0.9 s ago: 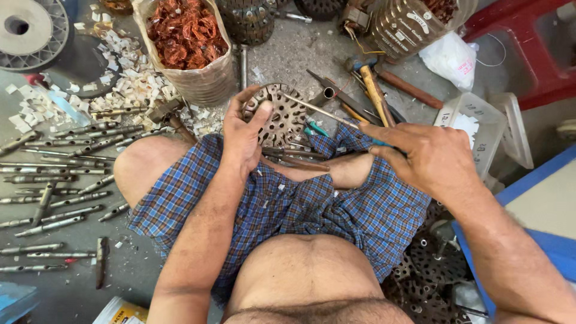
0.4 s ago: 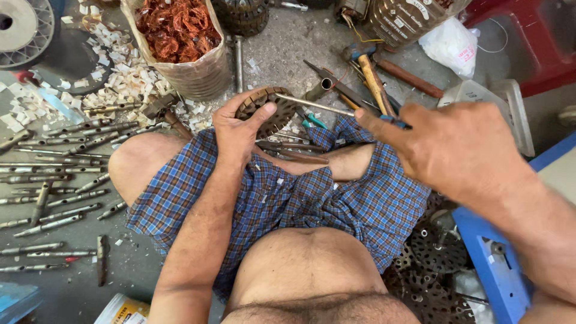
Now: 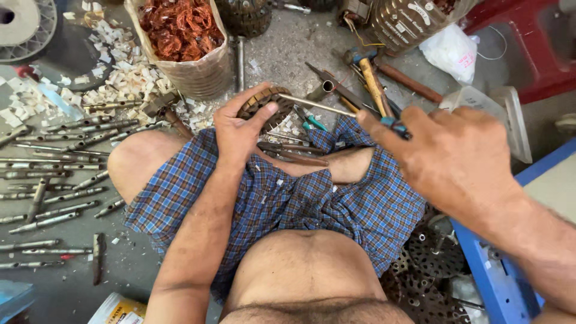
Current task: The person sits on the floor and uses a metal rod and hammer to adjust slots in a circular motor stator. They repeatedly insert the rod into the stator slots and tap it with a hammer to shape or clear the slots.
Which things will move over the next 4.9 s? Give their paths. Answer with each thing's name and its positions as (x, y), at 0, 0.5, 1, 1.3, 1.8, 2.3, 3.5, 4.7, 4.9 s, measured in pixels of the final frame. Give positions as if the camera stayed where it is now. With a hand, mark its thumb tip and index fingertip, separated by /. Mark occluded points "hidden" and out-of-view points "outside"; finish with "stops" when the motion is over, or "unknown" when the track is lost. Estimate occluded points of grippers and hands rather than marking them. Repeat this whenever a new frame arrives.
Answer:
round slotted metal stator: (265, 110) (262, 105) (265, 110) (261, 99) (273, 112) (268, 108) (263, 104) (270, 109) (265, 106)
long blue-handled screwdriver: (347, 114) (330, 111) (334, 112) (337, 107) (339, 116) (335, 121) (341, 124) (312, 126) (312, 129)
left hand: (273, 105)/(263, 85) (269, 102)/(259, 82) (270, 103)/(261, 85) (241, 88)/(238, 71) (264, 102)/(259, 86) (267, 102)/(260, 87) (265, 97)/(249, 71) (276, 107)/(251, 72) (265, 98)/(243, 72)
right hand: (402, 138)/(370, 113) (387, 149)/(355, 118) (370, 139)/(348, 110) (369, 142)/(357, 110) (369, 152)/(359, 122) (372, 157)/(359, 126) (370, 153)/(363, 122) (330, 170)/(322, 129) (350, 170)/(337, 138)

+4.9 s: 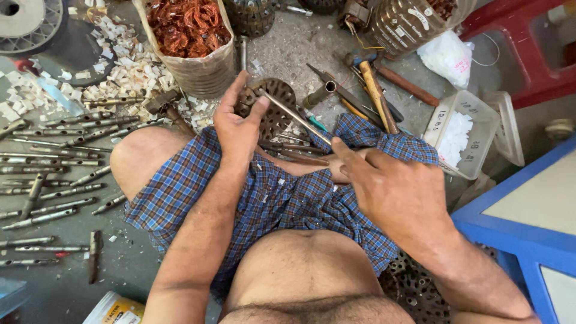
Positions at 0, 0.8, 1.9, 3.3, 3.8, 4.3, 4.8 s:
round slotted metal stator: (267, 108) (277, 115) (270, 108) (308, 141) (306, 145) (290, 126) (283, 121)
long blue-handled screwdriver: (315, 131) (346, 140) (349, 132) (353, 90) (351, 93) (356, 148) (359, 139)
left hand: (267, 100)/(247, 73) (259, 104)/(261, 94) (272, 108)/(267, 105) (286, 115)/(289, 108) (307, 133)/(310, 122) (280, 117)/(279, 102) (288, 118)/(280, 104)
right hand: (351, 171)/(339, 140) (367, 181)/(371, 152) (376, 163)/(367, 139) (342, 134)/(349, 119) (340, 136)/(350, 122) (373, 179)/(374, 155) (391, 174)/(380, 147)

